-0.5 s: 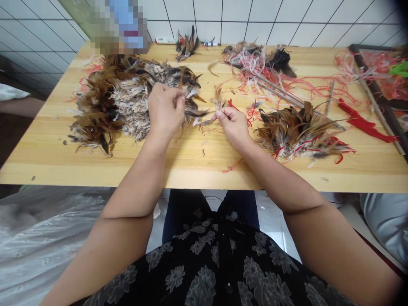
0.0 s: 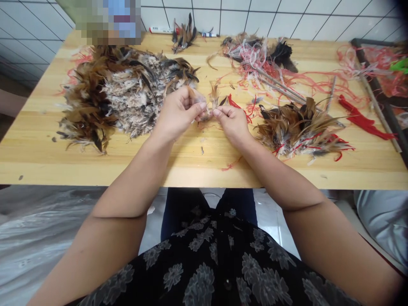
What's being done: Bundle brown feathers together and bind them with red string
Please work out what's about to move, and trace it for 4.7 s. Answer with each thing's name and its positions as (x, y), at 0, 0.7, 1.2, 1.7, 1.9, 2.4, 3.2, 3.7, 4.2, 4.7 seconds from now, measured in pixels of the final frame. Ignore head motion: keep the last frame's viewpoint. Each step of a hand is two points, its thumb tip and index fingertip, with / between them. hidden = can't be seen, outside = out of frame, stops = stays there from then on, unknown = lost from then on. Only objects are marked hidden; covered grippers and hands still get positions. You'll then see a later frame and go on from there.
left hand: (214, 101)/(198, 105) (205, 100)/(194, 100) (196, 121)/(199, 121) (203, 105)/(194, 108) (209, 104)/(198, 107) (213, 107)/(200, 108) (217, 107)/(201, 112) (190, 118)/(188, 119) unknown
right hand: (203, 107)/(206, 116) (207, 105)/(208, 116) (208, 98)/(210, 113) (205, 101)/(207, 114) (202, 102)/(206, 116) (196, 107)/(204, 120) (195, 110)/(204, 124) (207, 99)/(209, 117) (208, 103)/(210, 117) (203, 101)/(206, 117)

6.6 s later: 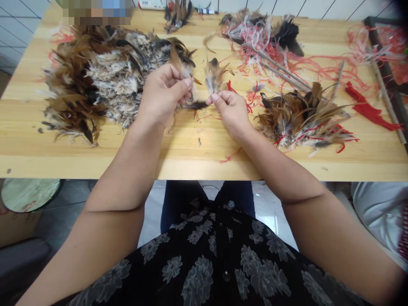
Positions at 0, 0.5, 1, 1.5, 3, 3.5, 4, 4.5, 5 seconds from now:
bundle of brown feathers: (214, 78) (208, 81) (204, 82) (209, 76) (206, 81) (212, 73) (213, 74) (215, 75) (210, 80)
dark curved feather: (196, 105) (196, 105) (196, 105) (196, 105) (198, 79) hidden hidden hidden hidden
left hand: (203, 73)/(182, 84) (216, 92)/(200, 92) (213, 96)/(202, 99) (197, 79)/(187, 81) (210, 92)/(195, 94) (195, 94)/(190, 89) (200, 89)/(187, 85) (206, 93)/(197, 94) (207, 91)/(197, 95)
right hand: (202, 86)/(207, 104) (192, 93)/(203, 109) (201, 98)/(205, 111) (202, 90)/(205, 108) (195, 93)/(205, 109) (207, 84)/(205, 103) (207, 86)/(207, 103) (208, 84)/(207, 102) (202, 88)/(202, 107)

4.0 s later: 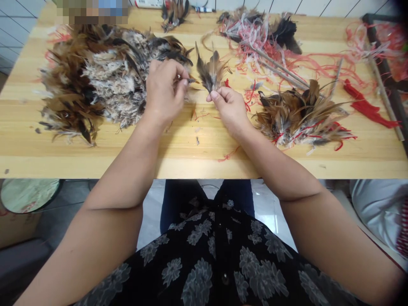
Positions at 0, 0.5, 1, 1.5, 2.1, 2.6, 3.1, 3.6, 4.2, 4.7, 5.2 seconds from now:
bundle of brown feathers: (210, 72) (213, 73) (208, 79) (207, 75) (216, 71) (212, 73) (208, 76) (202, 81) (201, 81) (201, 78) (197, 78)
brown feather with gray down: hidden hidden hidden (192, 113) (192, 114) (190, 94) (187, 89) (193, 90) hidden hidden hidden
left hand: (197, 88)/(185, 84) (204, 92)/(195, 93) (204, 89)/(195, 94) (190, 88)/(194, 82) (198, 116)/(184, 120) (196, 90)/(184, 93) (202, 79)/(180, 87) (211, 82)/(190, 87) (210, 89)/(190, 89) (213, 92)/(196, 100) (209, 86)/(193, 92)
right hand: (204, 85)/(205, 102) (205, 83)/(205, 101) (200, 87)/(200, 106) (200, 87)/(208, 105) (210, 80)/(213, 99) (205, 82)/(208, 103) (198, 86)/(205, 106) (195, 93)/(203, 108) (192, 97)/(202, 109) (199, 97)/(203, 110) (192, 94)/(200, 110)

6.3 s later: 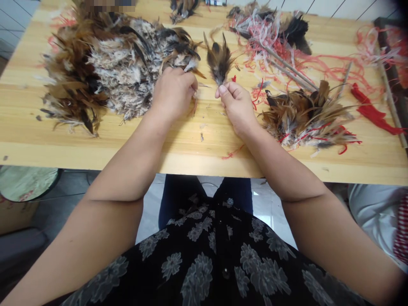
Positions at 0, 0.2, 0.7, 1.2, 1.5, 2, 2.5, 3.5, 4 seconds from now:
bundle of brown feathers: (219, 63) (217, 64) (219, 66) (215, 69) (215, 69) (217, 69) (222, 64) (238, 55) (217, 65)
left hand: (200, 89)/(192, 89) (204, 71)/(189, 71) (217, 91)/(209, 90) (226, 90)/(206, 87) (226, 84)/(203, 85) (225, 80)/(204, 84) (215, 76)/(208, 81) (202, 90)/(200, 94) (229, 82)/(213, 99)
right hand: (213, 74)/(215, 98) (210, 76)/(214, 99) (209, 77)/(213, 100) (202, 80)/(214, 102) (199, 83)/(210, 101) (198, 84)/(209, 104) (203, 84)/(217, 100) (219, 76)/(230, 88) (201, 84)/(217, 101)

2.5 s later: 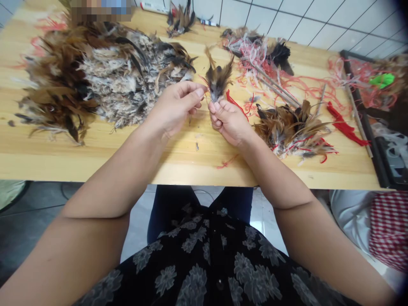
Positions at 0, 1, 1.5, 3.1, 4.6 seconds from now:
bundle of brown feathers: (217, 80) (232, 73) (213, 81) hidden (217, 78)
left hand: (211, 90)/(204, 94) (198, 101)/(195, 105) (224, 98)/(209, 111) (203, 103)/(199, 101) (209, 99)/(206, 102)
right hand: (199, 96)/(212, 111) (214, 90)/(224, 101) (197, 96)/(212, 113) unknown

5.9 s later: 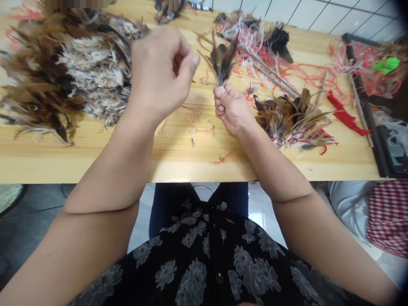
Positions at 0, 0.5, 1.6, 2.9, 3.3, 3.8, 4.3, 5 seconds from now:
bundle of brown feathers: (222, 63) (214, 66) (218, 64) (219, 71) (224, 67) (227, 66) (217, 67) (206, 73)
brown feather with pale quill: hidden hidden (170, 98) (199, 85) (193, 106) (199, 110) (198, 93) (204, 101)
left hand: (196, 62)/(189, 71) (219, 91)/(206, 91) (169, 90)/(166, 93) (201, 79)/(194, 81) (179, 79)/(179, 79) (194, 100)/(200, 98) (200, 92)/(201, 93) (204, 91)/(212, 103)
right hand: (205, 68)/(217, 97) (199, 81)/(205, 98) (205, 77)/(215, 97) (206, 88)/(214, 101) (210, 87)/(218, 97) (213, 87)/(220, 96) (208, 84)/(215, 100) (203, 96)/(208, 107)

